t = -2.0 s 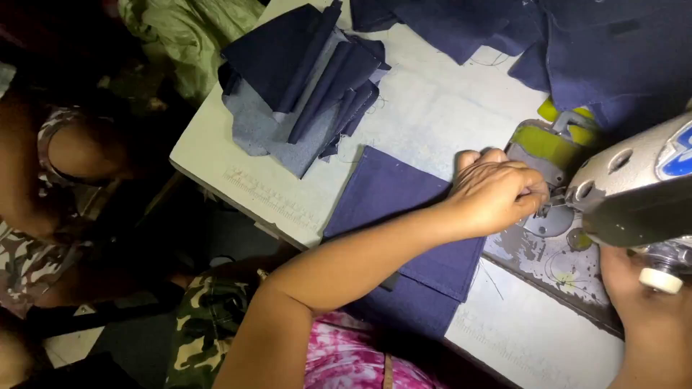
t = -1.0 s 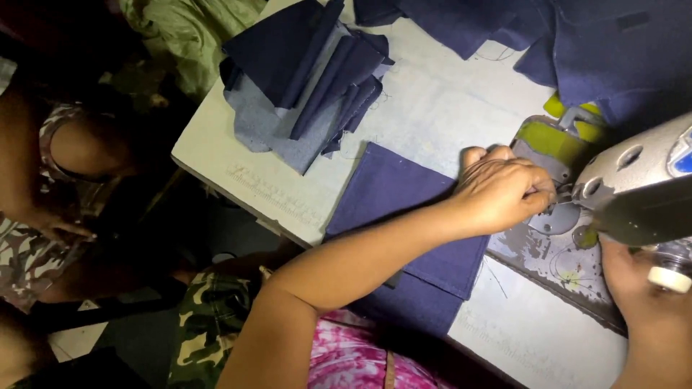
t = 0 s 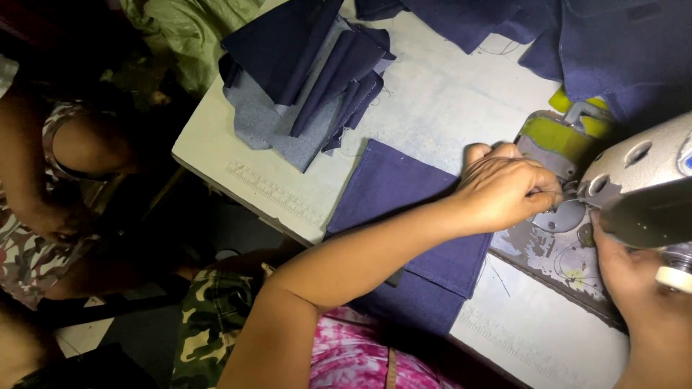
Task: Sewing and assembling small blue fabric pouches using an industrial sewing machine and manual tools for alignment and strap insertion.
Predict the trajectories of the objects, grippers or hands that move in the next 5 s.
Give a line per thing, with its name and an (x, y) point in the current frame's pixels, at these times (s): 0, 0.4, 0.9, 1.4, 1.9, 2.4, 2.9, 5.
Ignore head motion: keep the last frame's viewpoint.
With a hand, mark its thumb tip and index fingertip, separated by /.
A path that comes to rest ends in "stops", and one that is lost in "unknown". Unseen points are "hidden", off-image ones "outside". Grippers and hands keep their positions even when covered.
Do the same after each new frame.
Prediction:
left hand: (561, 196)/(560, 203) (558, 195)/(558, 202) (555, 162)/(545, 174) (547, 158)/(551, 169) (547, 156)/(556, 167) (545, 173)/(552, 175) (547, 196)/(548, 194) (581, 227)/(577, 209)
right hand: (597, 217)/(615, 198) (570, 212)/(585, 221) (594, 211)/(602, 204) (598, 214)/(620, 209) (571, 207)/(588, 215) (601, 209)/(616, 189) (599, 211)/(609, 203) (585, 204)/(590, 198)

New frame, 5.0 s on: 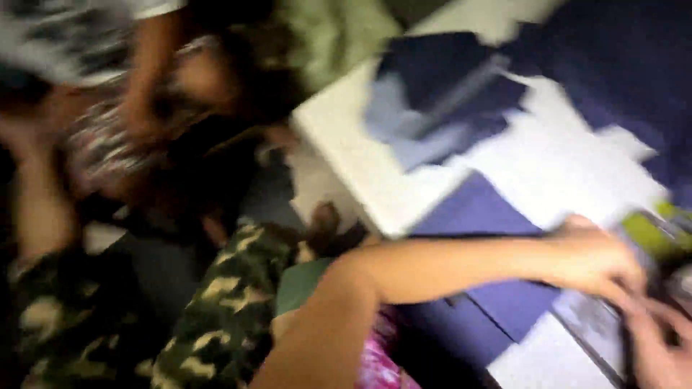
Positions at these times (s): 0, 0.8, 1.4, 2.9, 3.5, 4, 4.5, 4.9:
left hand: (640, 314)/(631, 302) (618, 285)/(615, 292) (614, 281)/(612, 292) (622, 286)/(606, 296) stops
right hand: (632, 303)/(636, 300) (662, 321)/outside (647, 327)/(657, 332) (647, 329)/(650, 341) (647, 329)/(654, 339) (630, 321)/(638, 324) (630, 319)/(633, 332) (633, 318)/(637, 327)

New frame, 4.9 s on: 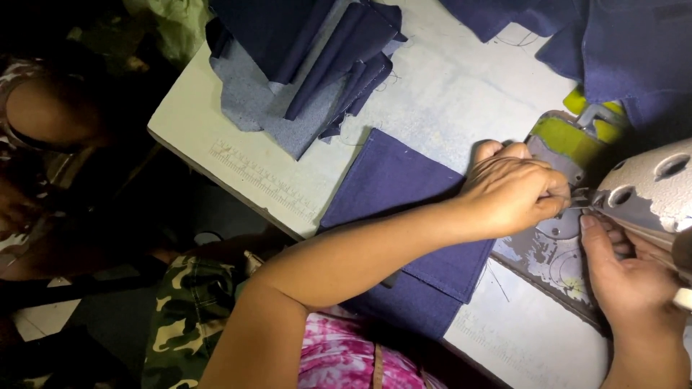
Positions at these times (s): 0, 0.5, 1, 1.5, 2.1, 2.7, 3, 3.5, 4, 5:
left hand: (559, 201)/(548, 218) (565, 198)/(553, 210) (560, 196)/(557, 208) (570, 214)/(555, 220) (557, 196)/(565, 209) (566, 198)/(568, 208) (568, 198)/(562, 208) (566, 198)/(568, 208) (569, 200)/(570, 208) (576, 156)/(553, 179)
right hand: (590, 220)/(596, 227) (578, 218)/(588, 231) (580, 218)/(586, 227) (573, 227)/(577, 222) (598, 224)/(640, 224) (595, 223)/(615, 228) (594, 224)/(615, 222) (594, 227)/(620, 234) (579, 220)/(587, 223) (683, 247)/(649, 229)

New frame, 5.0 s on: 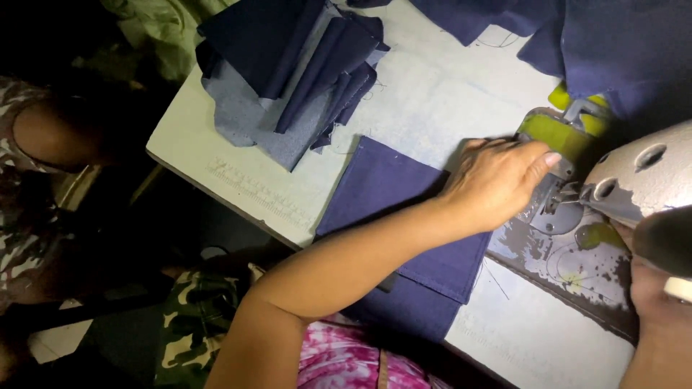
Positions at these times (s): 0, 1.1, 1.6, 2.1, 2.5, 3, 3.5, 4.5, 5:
blue fabric pouch with black tab: (400, 231) (400, 231) (400, 231) (400, 231) (411, 232) (437, 229) (436, 239) (447, 236) (446, 238)
left hand: (553, 154)/(536, 178) (523, 152)/(551, 135) (511, 154)/(546, 117) (451, 109)/(483, 92) (350, 245)/(326, 188) (357, 267)/(403, 259) (390, 256)/(402, 249) (397, 254)/(417, 238) (366, 230)/(372, 205)
right hand: (684, 236)/(650, 220) (667, 267)/(598, 228) unknown

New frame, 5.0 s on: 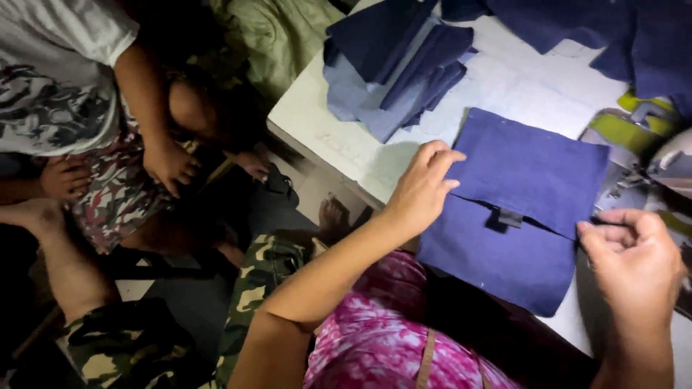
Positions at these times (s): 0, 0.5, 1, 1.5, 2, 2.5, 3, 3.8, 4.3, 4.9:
blue fabric pouch with black tab: (512, 209) (515, 210) (515, 208) (512, 208) (517, 204) (517, 202) (501, 191) (510, 189) stops
left hand: (452, 181)/(461, 159) (444, 165)/(454, 130) (512, 210)/(528, 214) (482, 187)/(519, 213) (476, 196)/(512, 208) (498, 243)/(518, 203) (503, 233)/(518, 196) (508, 224)/(520, 195) stops
right hand: (583, 225)/(604, 220) (579, 230)/(590, 204) (583, 233)/(595, 207) (597, 238)/(597, 225) (518, 231)/(513, 213) (459, 339)/(472, 330) (494, 379)/(485, 359) outside outside outside

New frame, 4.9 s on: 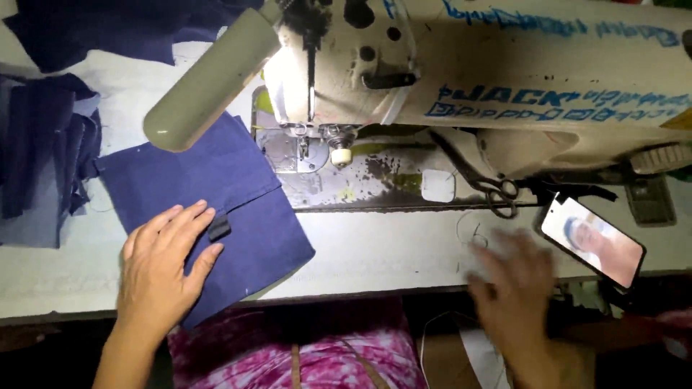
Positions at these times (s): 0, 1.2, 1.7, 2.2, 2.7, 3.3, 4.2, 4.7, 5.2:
tan measuring tape: (367, 367) (367, 367) (367, 367) (367, 367) (367, 367) (298, 353) (285, 225) (279, 219) (278, 225)
left hand: (217, 250)/(211, 213) (214, 242)/(213, 211) (219, 239)/(218, 210) (206, 244)/(207, 215) outside/(164, 380) outside (228, 215)/(233, 204) (235, 207)/(230, 191) (226, 261)/(214, 225)
right hand: (468, 271)/(473, 245) (444, 274)/(446, 254) (448, 273)/(448, 254) (382, 268)/(380, 265) (297, 357)/(303, 345) (298, 388)/(278, 379) (251, 285)/(256, 268) (244, 284)/(236, 253) (256, 282)/(246, 259)

